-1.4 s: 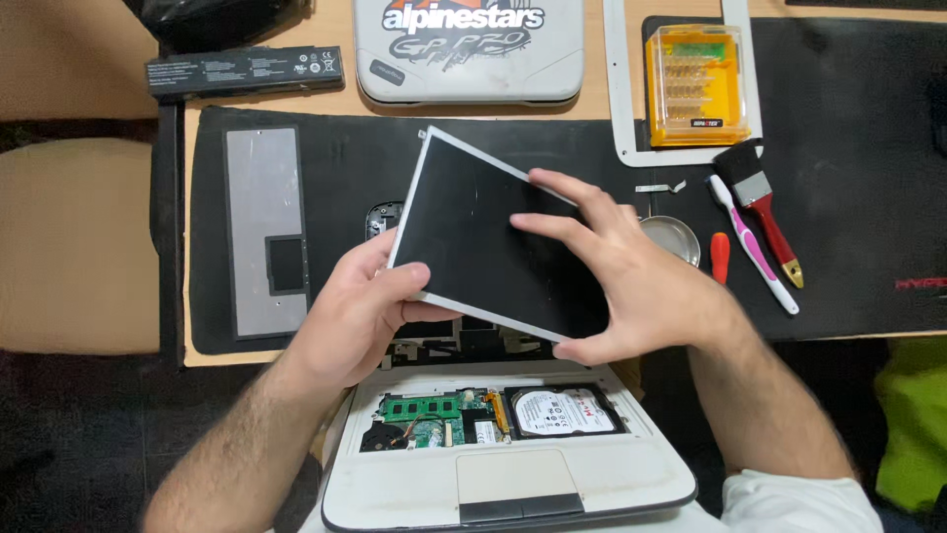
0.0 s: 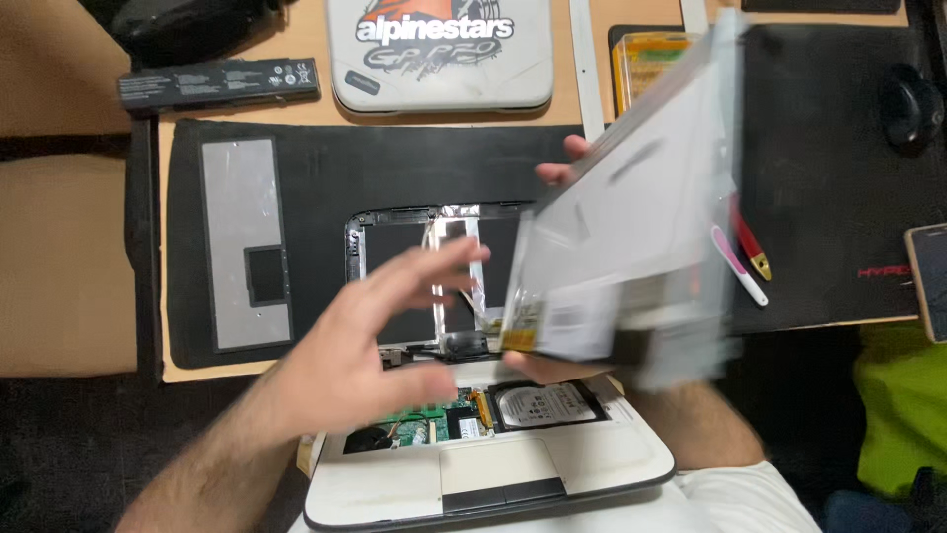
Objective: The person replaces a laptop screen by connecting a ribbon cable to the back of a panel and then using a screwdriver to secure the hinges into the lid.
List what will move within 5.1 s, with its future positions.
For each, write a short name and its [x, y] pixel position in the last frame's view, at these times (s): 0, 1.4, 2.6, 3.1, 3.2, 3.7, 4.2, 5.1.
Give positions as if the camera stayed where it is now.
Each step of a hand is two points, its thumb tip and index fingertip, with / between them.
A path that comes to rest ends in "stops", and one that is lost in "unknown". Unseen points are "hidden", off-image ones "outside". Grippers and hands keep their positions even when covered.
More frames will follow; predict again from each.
LCD screen panel: [636, 230] [456, 462] [457, 372] [456, 366] [456, 366] [453, 364] stops
open white laptop with empty black lid: [471, 363] [452, 335] [447, 293] stops
display ribbon cable: [468, 303] [468, 303] [437, 235] stops
left hand: [453, 383]/[474, 238] [427, 158]/[386, 169] [492, 305]/[484, 303] [486, 306]/[496, 292] [488, 307]/[494, 296] [492, 303]/[492, 300] [492, 305]/[492, 305] [489, 303]/[483, 300]
right hand: [483, 332]/[554, 188] [583, 468]/[575, 449] [545, 388]/[528, 363] [551, 383]/[543, 379] [549, 378]/[543, 375] [547, 369]/[567, 375] [551, 375]/[528, 350] [548, 374]/[525, 351]

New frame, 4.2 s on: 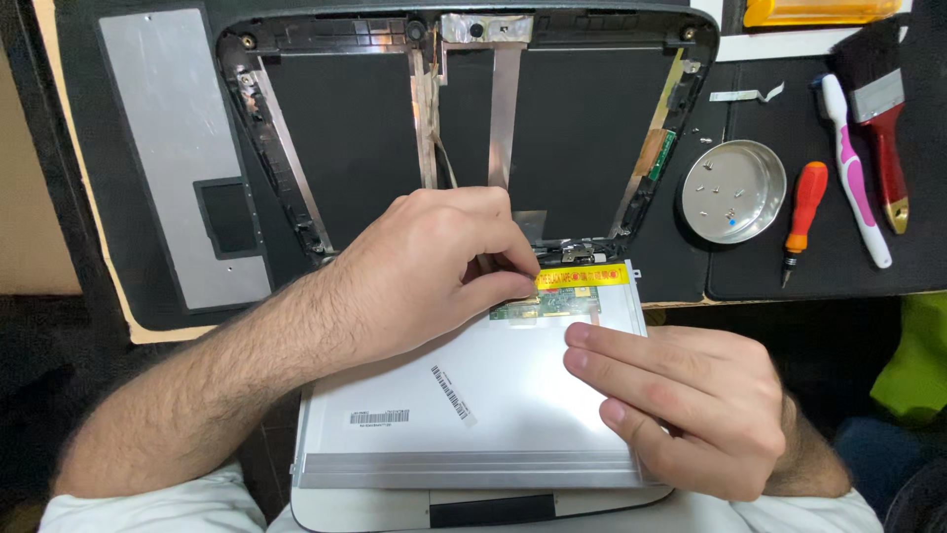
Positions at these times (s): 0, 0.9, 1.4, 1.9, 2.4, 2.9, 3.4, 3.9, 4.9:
display ribbon cable: [450, 176] [448, 182] [459, 178] [463, 181] [467, 178] [469, 183] [451, 185] [451, 178] [449, 162]
left hand: [531, 284]/[530, 282] [528, 284]/[519, 280] [530, 289]/[520, 291] [530, 295]/[518, 296] [528, 286]/[511, 302] [523, 295]/[502, 292] [506, 282]/[502, 283] [498, 281]/[530, 260] [507, 276]/[511, 270]
right hand: [610, 400]/[580, 361] [607, 397]/[575, 362] [607, 398]/[575, 362] [604, 402]/[576, 365] [606, 400]/[572, 362] [605, 396]/[569, 360] [601, 398]/[566, 358] [602, 398]/[565, 360] [612, 370]/[577, 334]

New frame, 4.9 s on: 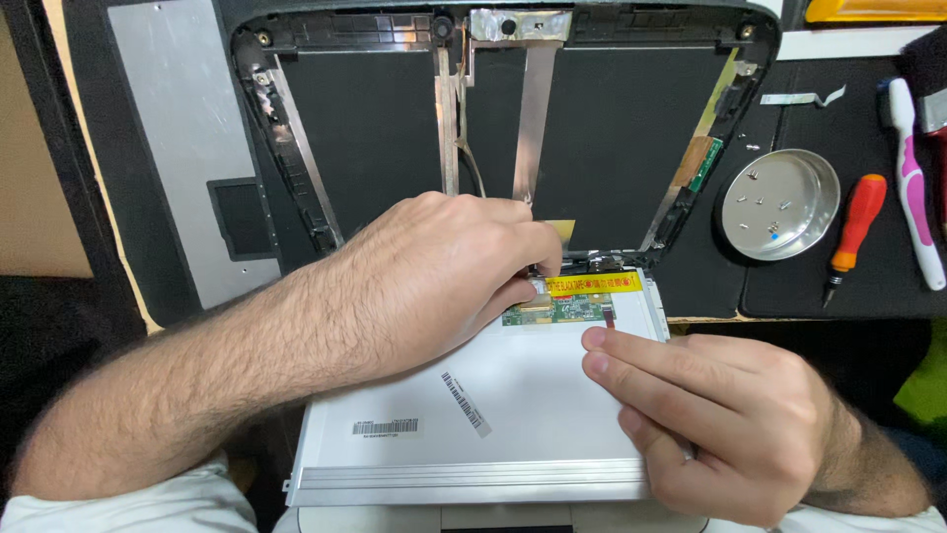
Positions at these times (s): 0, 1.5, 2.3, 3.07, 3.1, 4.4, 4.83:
LCD screen panel: [482, 388] [482, 383] [489, 391] [484, 322] [484, 318] [483, 290] [479, 281]
open white laptop with empty black lid: [488, 271] [488, 271] [488, 271] [493, 213] [492, 209] [496, 179] [485, 156]
display ribbon cable: [478, 178] [465, 171] [497, 247] stops
left hand: [531, 289]/[536, 283] [527, 286]/[523, 279] [295, 221]/[234, 159] [275, 135]/[331, 129] [267, 136]/[327, 142] [492, 386]/[491, 239] [479, 367]/[487, 241]
right hand: [643, 400]/[607, 361] [624, 408]/[675, 433] [611, 407]/[567, 379] [569, 340]/[556, 344] [568, 340]/[556, 344] [578, 363]/[562, 330] [570, 360]/[570, 313]

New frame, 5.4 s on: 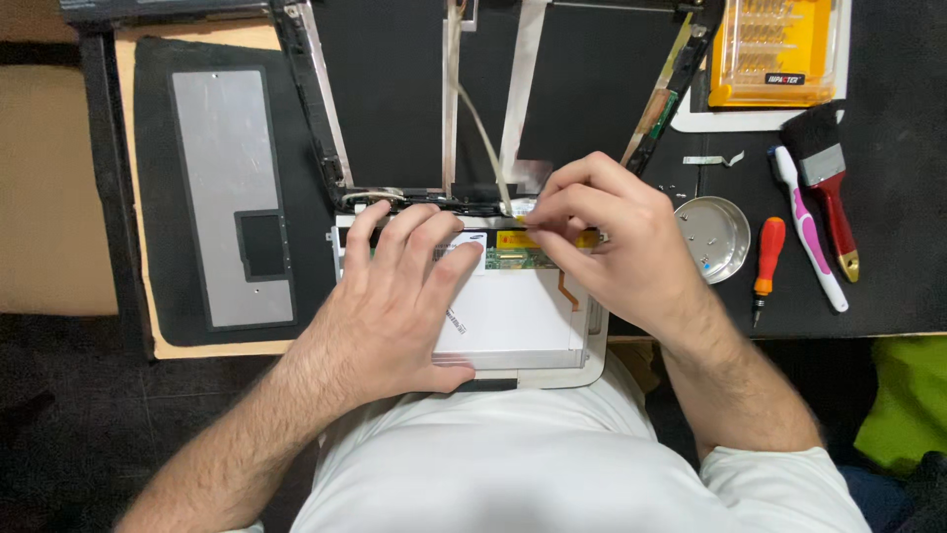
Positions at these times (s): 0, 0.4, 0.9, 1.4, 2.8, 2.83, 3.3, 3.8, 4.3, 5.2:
LCD screen panel: [462, 292] [464, 275] [462, 254] [464, 269] [463, 261] [463, 261] [464, 261] [459, 258] [458, 262] [459, 273]
display ribbon cable: [487, 144] [478, 132] [456, 113] [444, 107] [449, 125] [449, 125] [459, 127] [466, 118] [477, 128] [485, 134]
left hand: [464, 370]/[468, 246] [468, 345]/[470, 228] [473, 329]/[470, 209] [471, 344]/[476, 229] [484, 341]/[467, 225] [484, 343]/[468, 219] [487, 334]/[463, 219] [479, 335]/[358, 240] [437, 347]/[293, 224] [452, 315]/[480, 276]
right hand: [534, 225]/[529, 219] [528, 217]/[527, 210] [530, 201]/[528, 198] [544, 179]/[545, 178] [523, 200]/[528, 201] [524, 200]/[528, 202] [523, 196]/[532, 199] [534, 184]/[532, 198] [532, 187]/[533, 201] [524, 201]/[529, 204]

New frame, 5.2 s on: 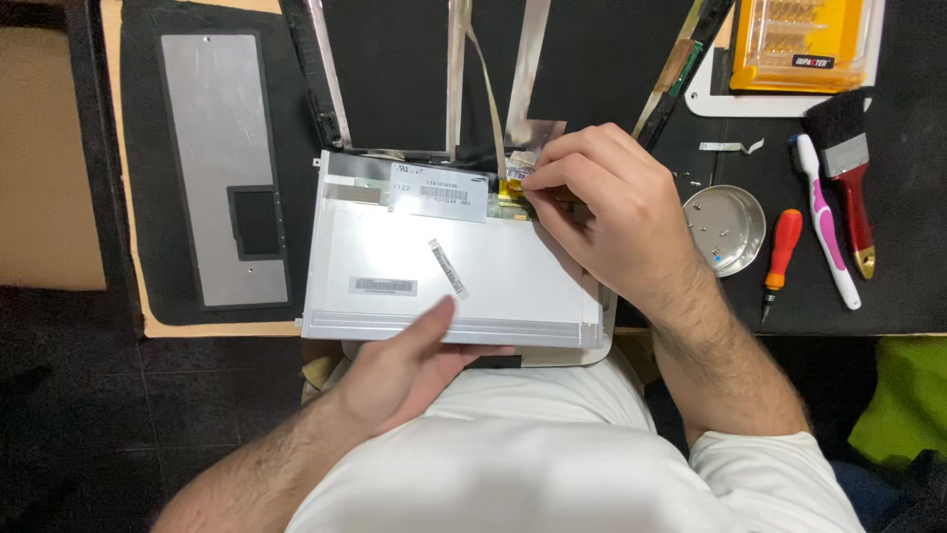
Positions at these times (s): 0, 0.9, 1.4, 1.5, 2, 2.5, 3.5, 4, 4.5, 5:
left hand: [450, 299]/[480, 259] [478, 335]/[514, 347] [485, 330]/[520, 315] [484, 330]/[521, 319] [484, 333]/[515, 308] [483, 332]/[508, 303] [488, 324]/[518, 294] [481, 324]/[510, 318] stops

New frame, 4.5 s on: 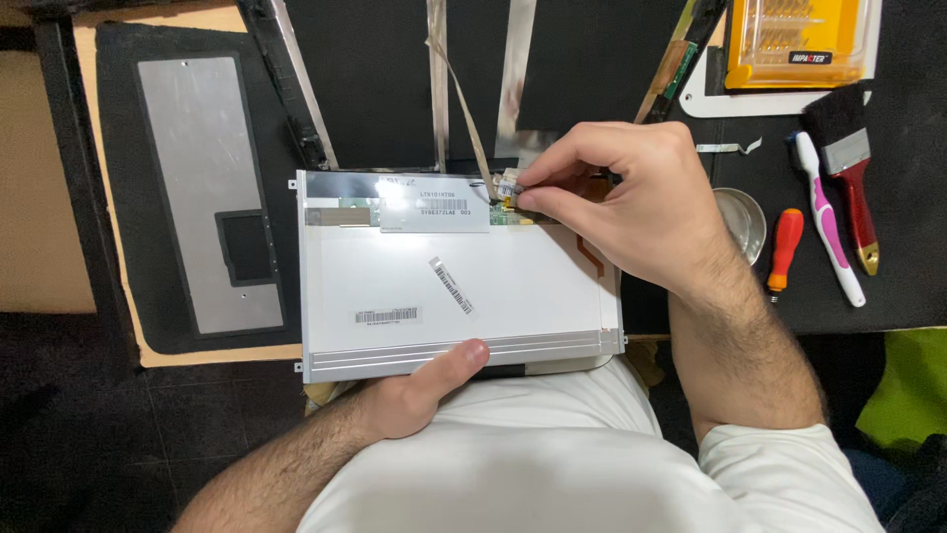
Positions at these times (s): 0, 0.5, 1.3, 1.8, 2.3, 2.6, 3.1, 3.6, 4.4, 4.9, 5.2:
left hand: [479, 347]/[513, 339] [478, 347]/[512, 340] [474, 345]/[508, 330] [472, 348]/[501, 317] [477, 350]/[509, 320] [474, 351]/[505, 319] [474, 348]/[504, 314] [478, 353]/[501, 315] [477, 346]/[500, 303] stops

